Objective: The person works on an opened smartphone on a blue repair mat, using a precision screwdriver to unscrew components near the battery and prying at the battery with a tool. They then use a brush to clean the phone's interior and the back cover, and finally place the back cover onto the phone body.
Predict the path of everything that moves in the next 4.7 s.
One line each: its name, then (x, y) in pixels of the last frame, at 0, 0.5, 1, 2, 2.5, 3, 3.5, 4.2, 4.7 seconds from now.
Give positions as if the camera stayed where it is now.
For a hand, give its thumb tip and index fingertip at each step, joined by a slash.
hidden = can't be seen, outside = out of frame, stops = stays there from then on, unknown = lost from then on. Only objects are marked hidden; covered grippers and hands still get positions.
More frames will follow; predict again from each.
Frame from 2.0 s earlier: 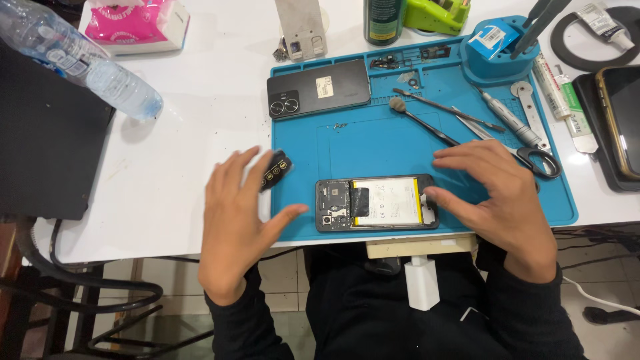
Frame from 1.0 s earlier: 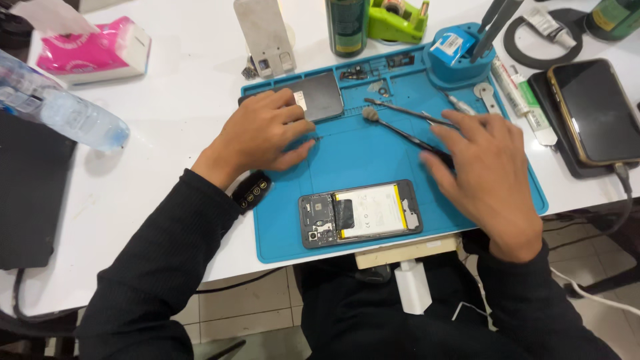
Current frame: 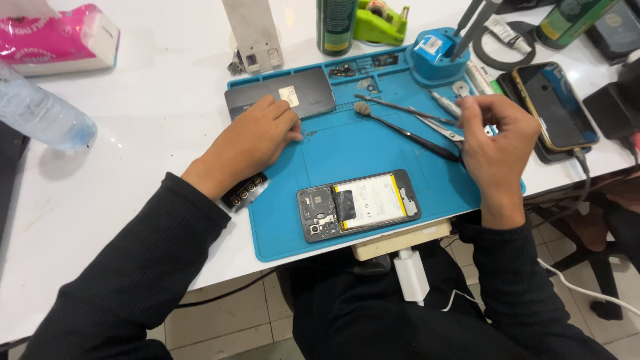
silver precision screwdriver: (450, 106) (460, 114) (472, 94) (473, 144) (463, 148) (461, 146) (461, 141) (441, 146) (431, 151)
left hand: (299, 137)/(289, 135) (316, 146)/(303, 135) (306, 112)/(303, 136) (391, 131)/(386, 160) (395, 137)/(387, 166) (396, 137)/(388, 166) (396, 140)/(390, 167) (404, 162)/(398, 171) (401, 149)/(403, 163)
right hand: (468, 99)/(462, 102) (460, 126)/(465, 114) (474, 106)/(486, 94) (465, 141)/(521, 137) (458, 146)/(514, 144) (455, 144)/(508, 141) (455, 140)/(510, 128) (433, 154)/(464, 128) (419, 169)/(446, 139)

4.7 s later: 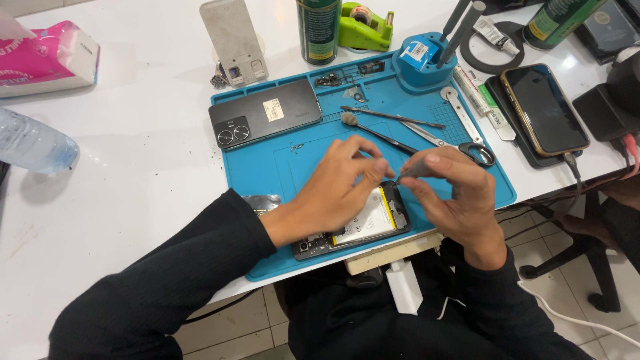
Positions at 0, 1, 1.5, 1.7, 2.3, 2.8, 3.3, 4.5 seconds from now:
left hand: (386, 168)/(390, 178) (278, 141)/(283, 135) (293, 138)/(291, 132) (342, 170)/(339, 163) (378, 175)/(377, 178) (377, 171)/(377, 176) (376, 167)/(376, 177) (379, 172)/(378, 179)
right hand: (405, 185)/(430, 158) (411, 184)/(431, 154) (414, 184)/(431, 154) (415, 188)/(433, 162) (412, 183)/(432, 160) (410, 170)/(443, 144) (412, 181)/(437, 149) (416, 178)/(442, 152)

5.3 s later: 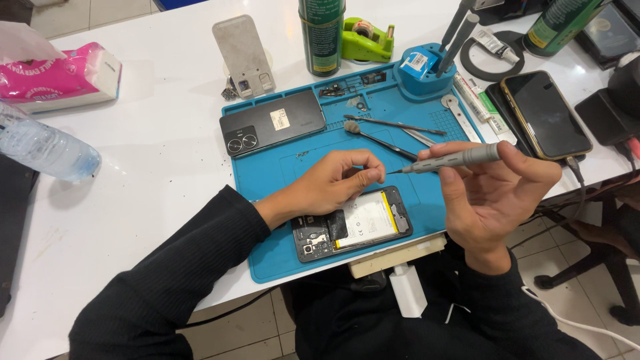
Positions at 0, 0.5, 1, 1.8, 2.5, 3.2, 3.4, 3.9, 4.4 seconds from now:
silver precision screwdriver: (450, 160) (444, 160) (444, 160) (407, 175) (404, 176) (406, 170) (407, 171) (404, 170) (408, 165)
left hand: (379, 175)/(381, 185) (379, 171)/(380, 187) (382, 175)/(384, 186) (383, 177)/(389, 192) (381, 167)/(386, 187) (323, 85)/(349, 102) (313, 84)/(326, 96) (280, 158)/(282, 152) (292, 157)/(284, 152)
right hand: (444, 167)/(498, 147) (437, 166)/(485, 152) (434, 168)/(484, 152) (405, 189)/(420, 165) (392, 189)/(415, 162) (409, 191)/(422, 164) (407, 190)/(420, 161) (402, 189)/(413, 159) (402, 183)/(422, 153)

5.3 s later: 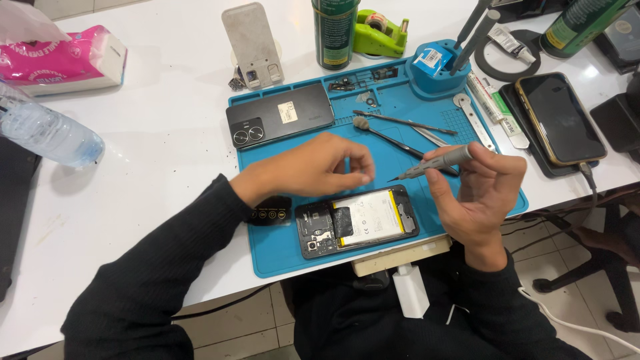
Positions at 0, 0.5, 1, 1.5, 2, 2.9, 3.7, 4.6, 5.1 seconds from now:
silver precision screwdriver: (436, 163) (449, 175) (445, 171) (445, 170) (447, 178) (435, 184) (436, 185) (432, 192) (419, 192)
left hand: (368, 184)/(365, 182) (373, 161)/(374, 175) (375, 164)/(375, 177) (374, 163)/(374, 177) (387, 196)/(392, 187) (403, 238)/(409, 205) (357, 143)/(360, 135) (303, 152)/(300, 148) (298, 148)/(297, 142)
right hand: (428, 170)/(471, 146) (445, 174)/(501, 173) (443, 172)/(496, 176) (442, 167)/(495, 173) (439, 185)/(490, 170) (430, 196)/(451, 169) (436, 195)/(458, 165) (423, 202)/(452, 179) (411, 207)/(430, 184)

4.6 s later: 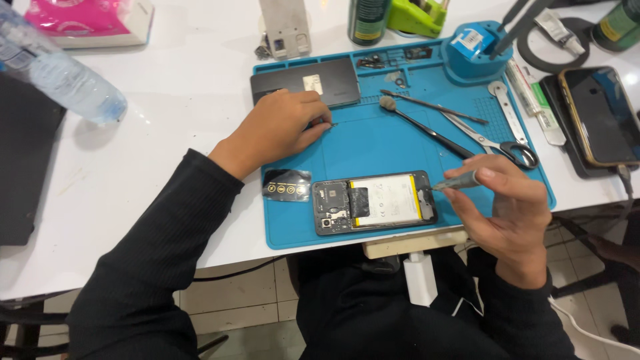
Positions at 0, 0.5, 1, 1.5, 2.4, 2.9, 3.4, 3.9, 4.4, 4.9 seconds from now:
silver precision screwdriver: (458, 181) (444, 179) (461, 146) (464, 140) (419, 204) (385, 207) (374, 216) (360, 220) (465, 171) (442, 178)
opened smartphone with exposed battery: (374, 203) (374, 203) (374, 203) (374, 203) (374, 203) (363, 182) (363, 176) (363, 182) (366, 189) (366, 189)
left hand: (325, 129)/(323, 125) (321, 125)/(321, 118) (320, 130)/(317, 126) (319, 127)/(312, 120) (392, 131)/(387, 147) (380, 108)/(378, 129) (399, 127)/(393, 146) (410, 123)/(407, 138) (400, 120)/(392, 143) (394, 117)/(388, 137)
right hand: (446, 190)/(482, 168) (433, 194)/(459, 171) (447, 157)/(488, 121) (453, 152)/(493, 112) (414, 230)/(391, 212) (398, 208)/(369, 189) (381, 213)/(369, 198) (361, 229)/(351, 207) (433, 177)/(432, 148) (414, 170)/(428, 160)

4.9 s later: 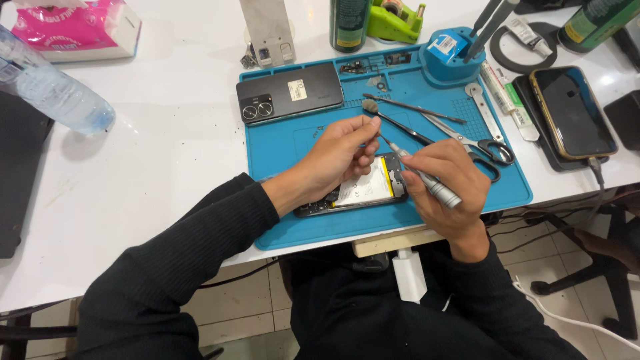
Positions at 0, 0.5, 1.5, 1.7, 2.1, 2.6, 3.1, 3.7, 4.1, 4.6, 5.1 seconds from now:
silver precision screwdriver: (424, 175) (426, 173) (461, 167) (448, 162) (442, 158) (430, 154) (422, 161) (425, 165) (421, 164) (427, 166) (419, 168)
left hand: (377, 119)/(373, 139) (376, 119)/(374, 139) (400, 167)/(396, 168) (400, 180)/(395, 181) (400, 178)/(396, 181) (400, 165)/(397, 180) (322, 69)/(340, 87) (318, 135)/(312, 128) (313, 139)/(311, 126) (316, 136)/(307, 131) (317, 135)/(304, 130)
right hand: (397, 168)/(410, 157) (398, 168)/(409, 156) (440, 156)/(449, 156) (423, 154)/(431, 159) (417, 153)/(425, 156) (411, 160)/(414, 154) (408, 172)/(432, 143) (416, 173)/(443, 149) (417, 175)/(435, 154) (405, 171)/(432, 150) (410, 174)/(425, 151)

